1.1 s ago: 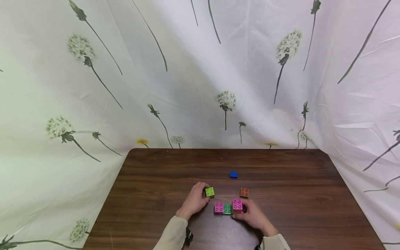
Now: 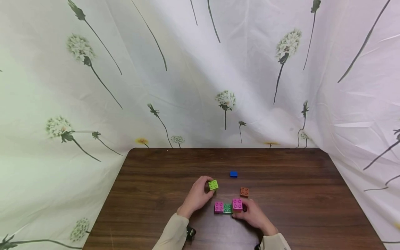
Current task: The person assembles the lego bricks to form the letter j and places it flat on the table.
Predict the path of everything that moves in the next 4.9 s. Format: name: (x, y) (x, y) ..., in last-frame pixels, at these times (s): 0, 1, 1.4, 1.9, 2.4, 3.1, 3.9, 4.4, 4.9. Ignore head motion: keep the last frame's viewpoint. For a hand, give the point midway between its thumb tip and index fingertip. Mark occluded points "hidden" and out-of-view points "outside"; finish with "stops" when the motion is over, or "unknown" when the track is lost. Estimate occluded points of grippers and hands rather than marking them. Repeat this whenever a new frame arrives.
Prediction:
lime green lego brick: (213, 185) (225, 187) (231, 193) (235, 199) (236, 201) stops
left hand: (205, 186) (218, 189) (224, 194) (228, 199) (229, 202) stops

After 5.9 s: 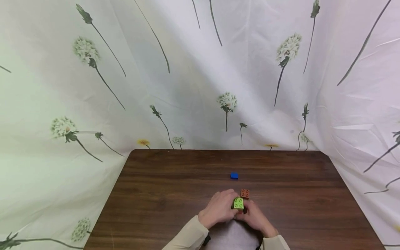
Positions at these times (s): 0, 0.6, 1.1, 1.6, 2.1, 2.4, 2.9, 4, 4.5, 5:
left hand: (230, 206) (227, 205) (216, 205) stops
right hand: (226, 212) (224, 210) (224, 208) (225, 208) (230, 207) (237, 202) (234, 193) (236, 196) (238, 191) (237, 186)

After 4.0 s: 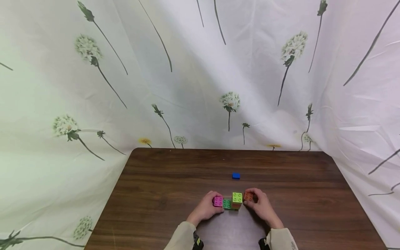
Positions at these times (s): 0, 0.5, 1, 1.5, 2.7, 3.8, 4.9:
brown lego brick: (249, 197) (251, 193) (249, 189) (242, 192) (238, 196) stops
right hand: (237, 196) (240, 191) (239, 187) (231, 190) (226, 195) stops

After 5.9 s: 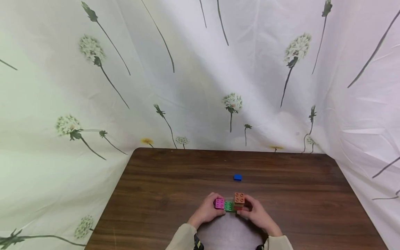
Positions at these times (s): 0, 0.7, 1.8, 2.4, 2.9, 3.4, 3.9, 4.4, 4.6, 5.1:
lime green lego brick: hidden hidden (246, 201) (247, 196) (248, 191) (247, 189) (244, 189) stops
brown lego brick: (239, 199) (240, 199) (247, 194) (248, 188) (249, 184) (248, 183) (244, 184) stops
pink, green and orange lego assembly: (229, 206) (229, 206) (235, 206) stops
right hand: (228, 205) (230, 205) (236, 204) (237, 202) (239, 201) (239, 202) (238, 203) (238, 203) (239, 203) (240, 200)

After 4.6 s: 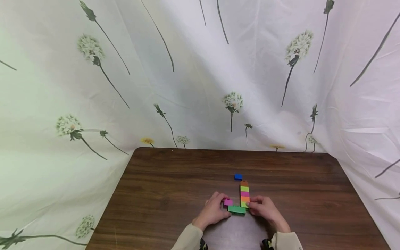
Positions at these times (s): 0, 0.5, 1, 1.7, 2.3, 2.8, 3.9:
right hand: (239, 203) (241, 199) (239, 178) (232, 174) (232, 174) (234, 174) (236, 174)

